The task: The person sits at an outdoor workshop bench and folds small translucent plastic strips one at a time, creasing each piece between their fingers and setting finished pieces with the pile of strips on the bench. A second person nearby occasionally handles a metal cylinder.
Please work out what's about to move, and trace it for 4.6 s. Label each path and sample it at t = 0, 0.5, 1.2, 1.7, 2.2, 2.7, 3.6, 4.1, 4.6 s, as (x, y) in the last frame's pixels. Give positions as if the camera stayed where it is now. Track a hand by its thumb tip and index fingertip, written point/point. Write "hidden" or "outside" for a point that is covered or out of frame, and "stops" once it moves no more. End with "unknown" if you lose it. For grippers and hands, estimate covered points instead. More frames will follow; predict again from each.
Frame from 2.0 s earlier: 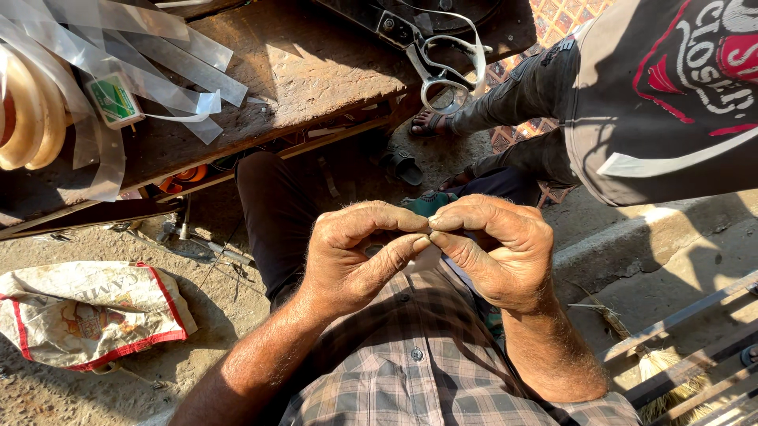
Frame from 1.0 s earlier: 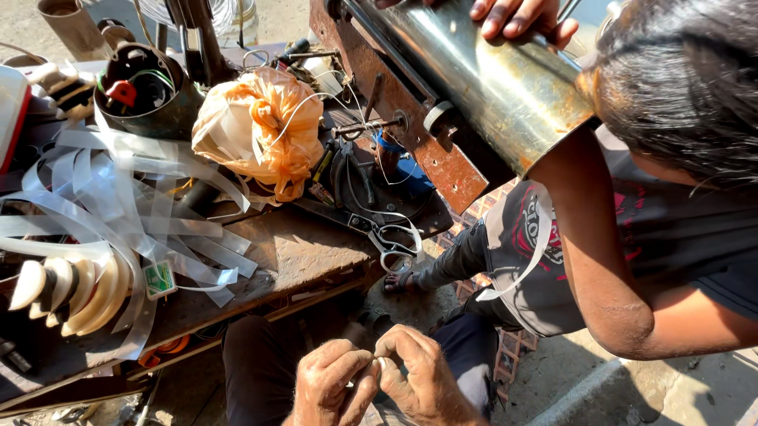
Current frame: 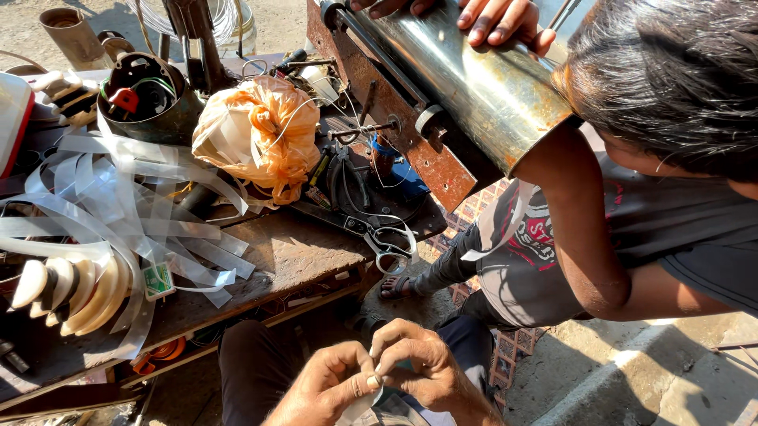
translucent plastic strip: (361, 405) (377, 386) (365, 361) (364, 364) (343, 339) (336, 319) (383, 207) (355, 188) (367, 196)
left hand: (376, 375)/(369, 380) (381, 373)/(377, 370) (364, 354)/(356, 348) (357, 344)/(361, 339) (297, 323)/(298, 315) (253, 305)/(254, 297) (332, 179)/(306, 149) (268, 312)/(262, 300) (230, 317)/(219, 306)
right hand: (381, 381)/(383, 373) (386, 362)/(386, 355) (377, 358)/(378, 359) (378, 368)/(376, 349) (386, 376)/(383, 366) (426, 343)/(423, 335) (436, 290)/(432, 279) (391, 244)/(393, 234) (398, 256)/(402, 252)

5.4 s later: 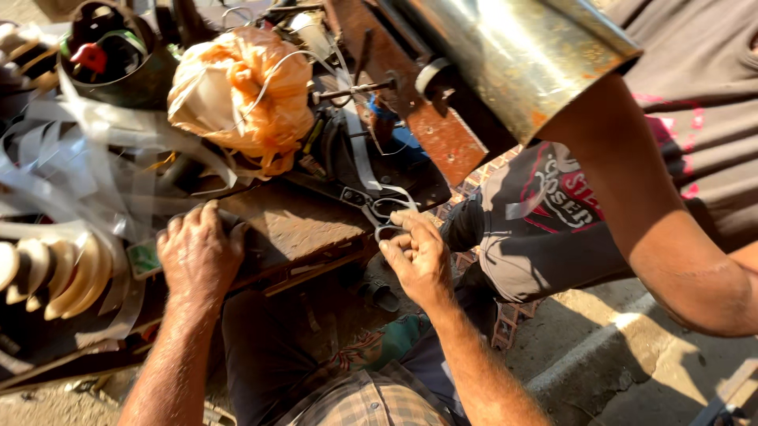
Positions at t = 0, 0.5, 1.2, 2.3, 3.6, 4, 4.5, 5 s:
translucent plastic strip: hidden hidden (392, 296) (388, 290) (387, 341) (387, 342) hidden hidden
left hand: (244, 226)/(214, 200) (226, 197)/(220, 199) (395, 388)/(401, 376) (377, 272)/(375, 244) (390, 325)/(389, 304) (386, 326)/(388, 314) (366, 317)/(366, 300) (361, 316)/(348, 298)
right hand: (386, 246)/(392, 222) (407, 303)/(410, 288) (381, 270)/(365, 273) (382, 324)/(368, 326) (403, 320)/(404, 306) (404, 320)/(404, 312) (362, 286)/(352, 271) (355, 287)/(345, 268)

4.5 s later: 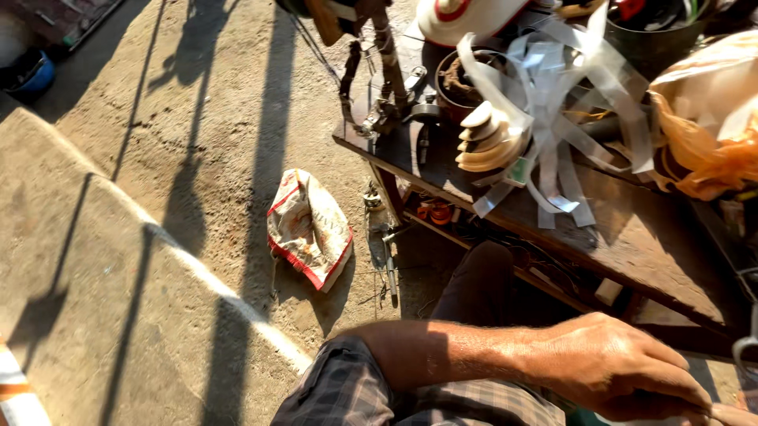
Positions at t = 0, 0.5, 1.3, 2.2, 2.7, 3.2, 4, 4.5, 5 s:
translucent plastic strip: hidden hidden outside outside outside (677, 401) (697, 419) (685, 374) (638, 408)
left hand: (675, 415)/(694, 403) (670, 408)/(670, 378) (642, 420)/outside outside outside/(654, 417) (652, 372)/(670, 354) outside (656, 376)/(681, 335) (642, 385)/(671, 373)
right hand: (686, 383)/(694, 361) (675, 375)/(689, 350) outside outside outside outside/(648, 419) (732, 418)/outside outside outside/(683, 403)

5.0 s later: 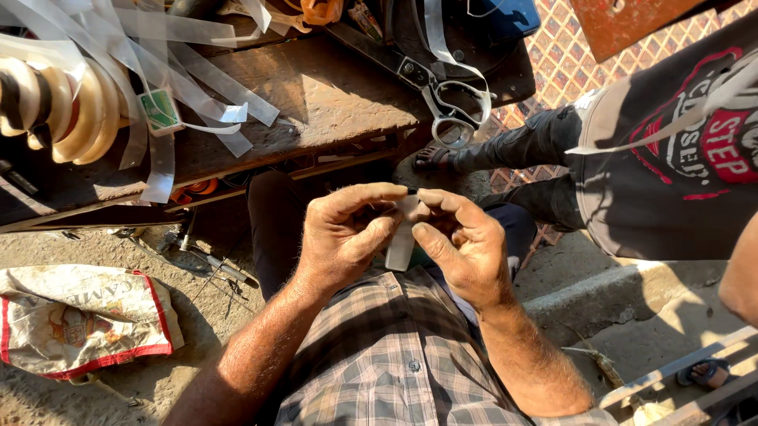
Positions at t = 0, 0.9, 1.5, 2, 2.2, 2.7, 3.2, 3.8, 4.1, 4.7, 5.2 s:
translucent plastic strip: (403, 237) (411, 262) (417, 256) (412, 272) (411, 275) (409, 275) (415, 271) (406, 285) (402, 290) (397, 280) (379, 229)
left hand: (391, 219)/(399, 193) (403, 241)/(406, 233) (411, 252)/(411, 231) (408, 258)/(407, 241) (408, 260)/(407, 245) (409, 261)/(405, 247) (407, 255)/(405, 247) (400, 266)/(398, 269) (397, 272)/(396, 273) (390, 275)/(383, 274) (374, 243)/(374, 237)
right hand: (422, 234)/(422, 203) (421, 241)/(418, 226) (425, 249)/(426, 231) (421, 254)/(424, 240) (420, 257)/(423, 243) (417, 258)/(420, 249) (418, 249)/(425, 246) (410, 282)/(408, 261) (410, 276)/(408, 265) (394, 269)/(401, 265) (414, 243)/(415, 229)

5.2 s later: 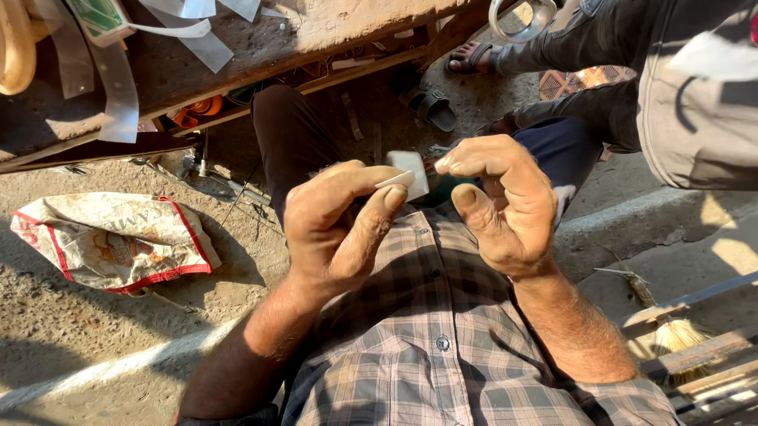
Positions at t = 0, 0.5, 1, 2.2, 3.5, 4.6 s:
translucent plastic strip: (405, 175) (422, 190) (409, 172) outside outside outside
translucent plastic strip: hidden hidden hidden hidden (473, 65) (528, 156)
left hand: (398, 192)/(398, 183) (405, 199)/(405, 177) (368, 159)/(371, 151) outside (445, 205)/(448, 194) (416, 202)/(405, 196)
right hand: (453, 190)/(454, 168) (442, 194)/(440, 180) (417, 198)/(424, 153) outside (478, 17)/(446, 20) outside

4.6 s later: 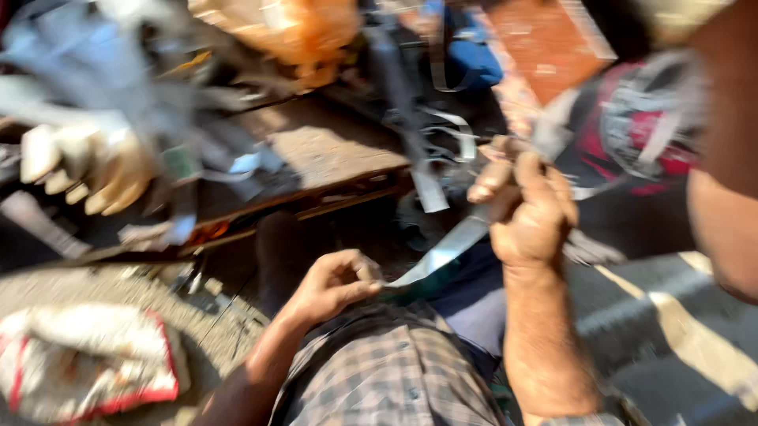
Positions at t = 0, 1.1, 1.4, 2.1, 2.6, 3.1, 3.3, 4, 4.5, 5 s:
translucent plastic strip: (444, 252) (391, 284) (396, 282) (409, 278) (410, 282) (404, 274) (394, 264) (395, 276) (381, 300) (375, 300)
left hand: (377, 292)/(369, 288) (373, 249)/(381, 233) (379, 248)/(384, 241) (405, 266)/(406, 255) (408, 274)/(406, 263) (403, 273)/(403, 256) (395, 272)/(392, 260) (386, 278)/(383, 279) (370, 281)/(368, 282) (376, 286)/(374, 282)
right hand: (530, 157)/(498, 149) (398, 258)/(398, 249) (401, 262)/(394, 253) (421, 267)/(423, 253) (419, 269)/(421, 258) (410, 266)/(414, 259) (400, 268)/(408, 260) (398, 273)/(393, 261) (386, 293)/(385, 280) (394, 280)/(395, 273)

